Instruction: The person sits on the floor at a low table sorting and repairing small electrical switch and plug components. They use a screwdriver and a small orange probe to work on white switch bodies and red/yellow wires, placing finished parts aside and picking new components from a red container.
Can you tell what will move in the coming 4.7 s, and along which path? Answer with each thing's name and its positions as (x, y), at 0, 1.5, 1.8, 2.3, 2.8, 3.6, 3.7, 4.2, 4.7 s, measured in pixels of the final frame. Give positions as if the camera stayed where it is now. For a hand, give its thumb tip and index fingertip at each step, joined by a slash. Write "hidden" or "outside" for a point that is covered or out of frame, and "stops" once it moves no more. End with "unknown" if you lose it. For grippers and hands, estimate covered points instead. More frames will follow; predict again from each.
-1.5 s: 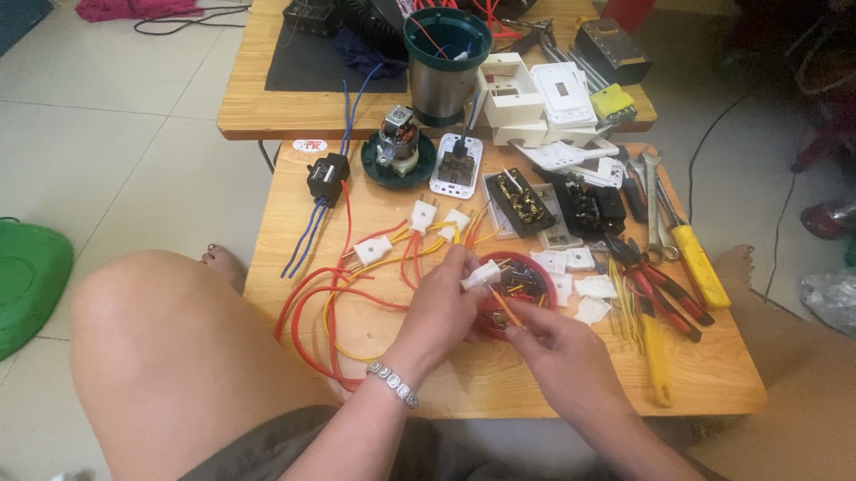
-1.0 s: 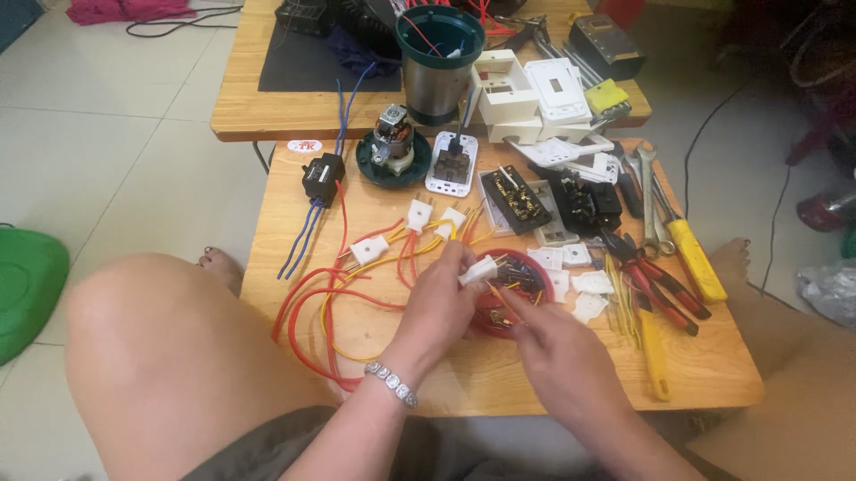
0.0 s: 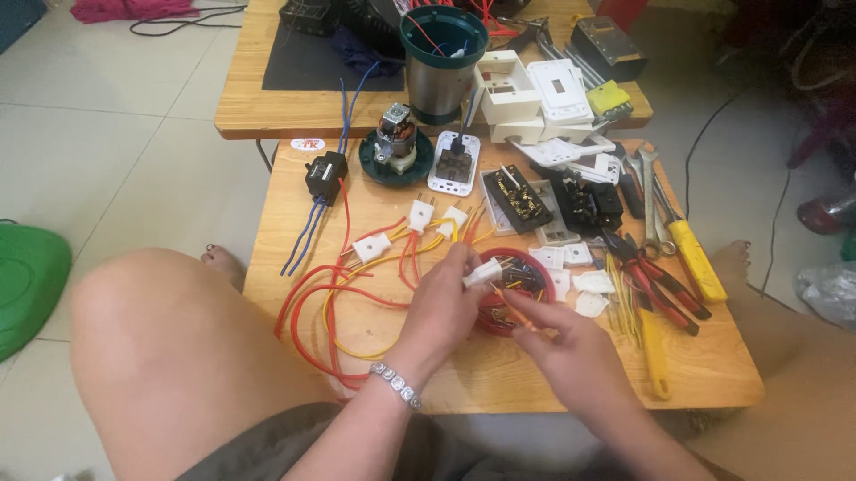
white two-pin plug with red wires: (483, 274) (484, 265) (490, 266) (499, 260) (494, 260) (486, 260) (480, 256) (465, 249) (467, 250)
small orange probe: (518, 314) (532, 294) (542, 269) (537, 247) (536, 249) (534, 231) (527, 240) (498, 277) (490, 280)
left hand: (484, 286)/(476, 274) (466, 265)/(472, 259) (473, 266)/(477, 256) (504, 286)/(492, 249) (507, 280)/(497, 246) (484, 275)/(481, 255) (479, 271)/(472, 252) (466, 258)/(459, 249) (465, 265)/(464, 251)
right hand: (518, 337)/(507, 295) (544, 311)/(532, 292) (535, 280)/(524, 291) (515, 263)/(511, 255) (515, 262)/(508, 249) (529, 241)/(518, 241) (519, 255)/(515, 247) (501, 294)/(494, 281) (506, 292)/(488, 290)

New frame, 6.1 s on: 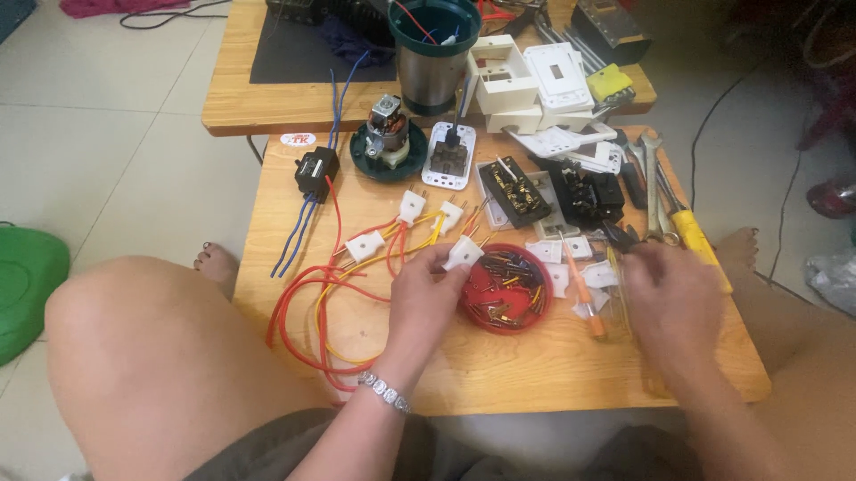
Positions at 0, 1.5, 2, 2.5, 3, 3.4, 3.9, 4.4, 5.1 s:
white two-pin plug with red wires: (463, 254) (455, 240) (449, 237) (453, 238) (452, 237) (451, 238) (454, 241) stops
large yellow-handled screwdriver: (683, 219) (575, 311) (567, 378) (559, 371) (558, 363) (560, 360) (560, 360) (561, 355) (566, 369)
left hand: (462, 271)/(459, 254) (456, 255)/(445, 234) (449, 252)/(440, 234) (452, 253)/(443, 238) (452, 252)/(440, 237) (452, 252)/(446, 238) (452, 256)/(446, 246) stops
right hand: (634, 261)/(639, 258) (549, 282)/(531, 248) (553, 358)/(525, 313) (547, 348)/(512, 307) (548, 336)/(515, 303) (546, 327)/(512, 302) (544, 328)/(513, 303) (548, 309)/(524, 306) (544, 334)/(513, 342)

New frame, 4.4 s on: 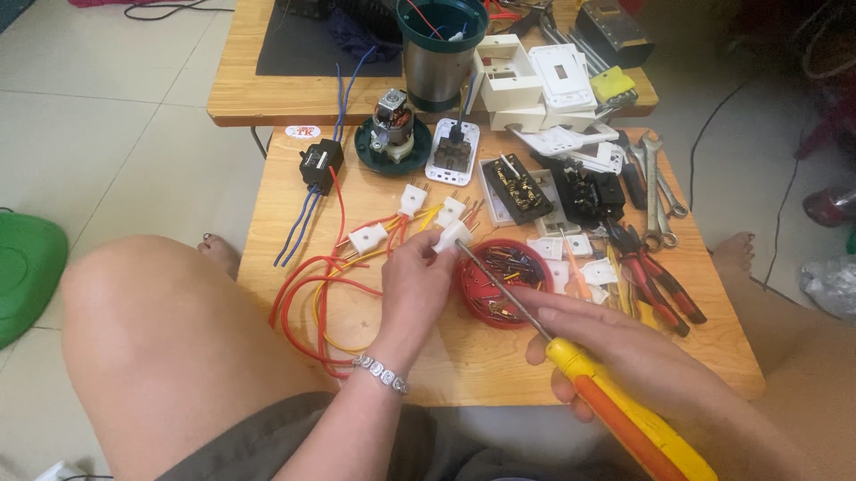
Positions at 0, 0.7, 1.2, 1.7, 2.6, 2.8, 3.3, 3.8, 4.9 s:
white two-pin plug with red wires: (453, 237) (458, 240) (471, 251) (493, 261) (504, 267) (505, 270) (507, 273) (509, 276) (515, 283)
large yellow-handled screwdriver: (558, 349) (561, 364) (555, 395) (566, 420) (578, 428) (583, 430) (587, 434) (591, 438) (603, 446)
left hand: (451, 252)/(446, 238) (452, 256)/(450, 237) (461, 267)/(466, 247) (476, 281)/(486, 258) (488, 284)/(497, 265) (494, 284)/(502, 268) (493, 290)/(506, 278) (493, 291)/(503, 278) (496, 298)/(505, 274)
right hand: (545, 305)/(521, 302) (541, 330)/(509, 337) (540, 373)/(529, 370) (533, 342)/(511, 352) (521, 309)/(510, 316) (522, 290)/(499, 307) (518, 295)/(501, 309) (511, 301)/(510, 309) (528, 304)/(507, 313)

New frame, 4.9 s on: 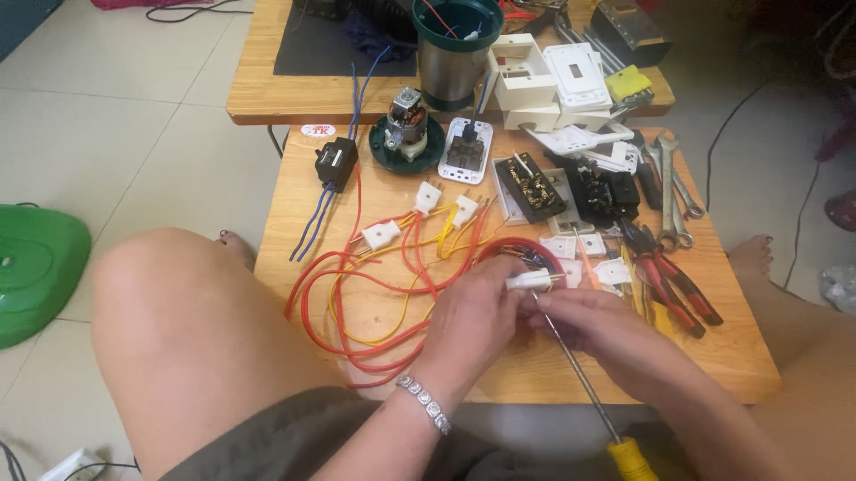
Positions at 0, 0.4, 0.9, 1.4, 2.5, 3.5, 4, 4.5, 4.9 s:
white two-pin plug with red wires: (530, 281) (531, 281) (530, 279) (530, 276) (532, 273) (518, 262) (501, 260) (504, 266) (506, 266)
large yellow-handled screwdriver: (621, 445) (623, 446) (619, 443) (615, 440) (621, 436) (618, 426) (633, 424) stops
left hand: (511, 295)/(520, 271) (513, 295)/(520, 272) (512, 294)/(519, 274) (510, 289)/(523, 266) (528, 296)/(529, 260) (511, 269)/(508, 258) (505, 276)/(496, 252) (511, 283)/(501, 257) (508, 283)/(503, 259)
right hand: (543, 302)/(521, 311) (541, 300)/(523, 317) (541, 303)/(523, 312) (547, 285)/(526, 302) (558, 280)/(535, 294) (561, 270)/(539, 293) (572, 304)/(581, 289) (581, 320)/(587, 299) (625, 240)/(621, 236)

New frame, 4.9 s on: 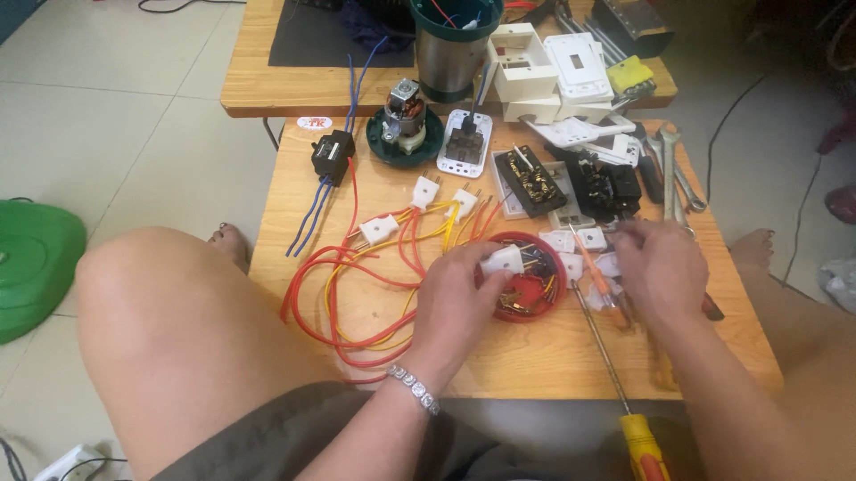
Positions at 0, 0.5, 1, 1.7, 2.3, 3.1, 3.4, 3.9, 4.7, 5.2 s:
white two-pin plug with red wires: (503, 261) (504, 261) (504, 259) (526, 264) (503, 243) (499, 235) (507, 241) (535, 262) (529, 259) (516, 252)
crumpled white scrap: hidden hidden (604, 207) (534, 233) (558, 241) hidden hidden (547, 231) (533, 247) (544, 243)
left hand: (505, 278)/(499, 253) (505, 278)/(499, 253) (506, 274)/(501, 250) (504, 270)/(510, 256) (493, 253)/(490, 239) (492, 251)/(490, 227) (499, 255)/(498, 233) (516, 271)/(527, 249) (514, 272)/(525, 244) (516, 276)/(506, 247)
right hand: (623, 235)/(618, 231) (625, 229)/(625, 230) (622, 218)/(625, 196) (551, 230)/(543, 224) (581, 245)/(572, 241) (596, 270)/(603, 265) (644, 265)/(662, 276) (565, 236)/(559, 225) (540, 256)/(537, 235) (534, 263)/(530, 234)

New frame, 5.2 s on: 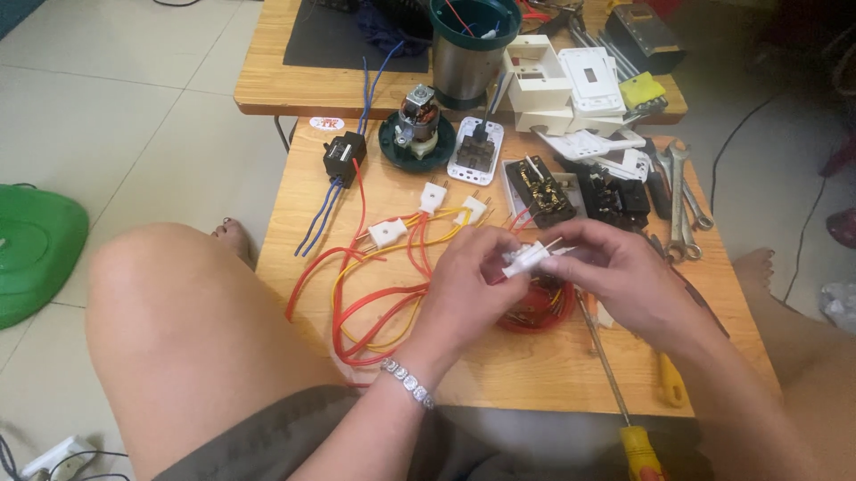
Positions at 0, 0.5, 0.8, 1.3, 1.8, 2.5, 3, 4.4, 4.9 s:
white two-pin plug with red wires: (527, 259) (529, 264) (523, 264) (490, 242) (490, 246) (493, 250) (512, 269) (520, 275) (519, 273)
large yellow-handled screwdriver: (633, 433) (633, 433) (633, 433) (634, 436) (609, 408) (591, 401) (594, 430) (604, 442) (604, 442)
left hand: (526, 283)/(517, 254) (527, 293)/(525, 266) (526, 291)/(523, 262) (487, 259)/(476, 235) (486, 264)/(481, 244) (487, 268)/(481, 244) (500, 286)/(502, 261) (509, 293)/(510, 269) (509, 293)/(508, 271)
right hand: (544, 272)/(541, 243) (551, 271)/(549, 245) (542, 272)/(552, 233) (575, 357)/(603, 320) (549, 319)/(545, 303) (538, 311)/(522, 310) (541, 324)/(523, 337) (540, 323)/(528, 335) (533, 326)/(534, 325)

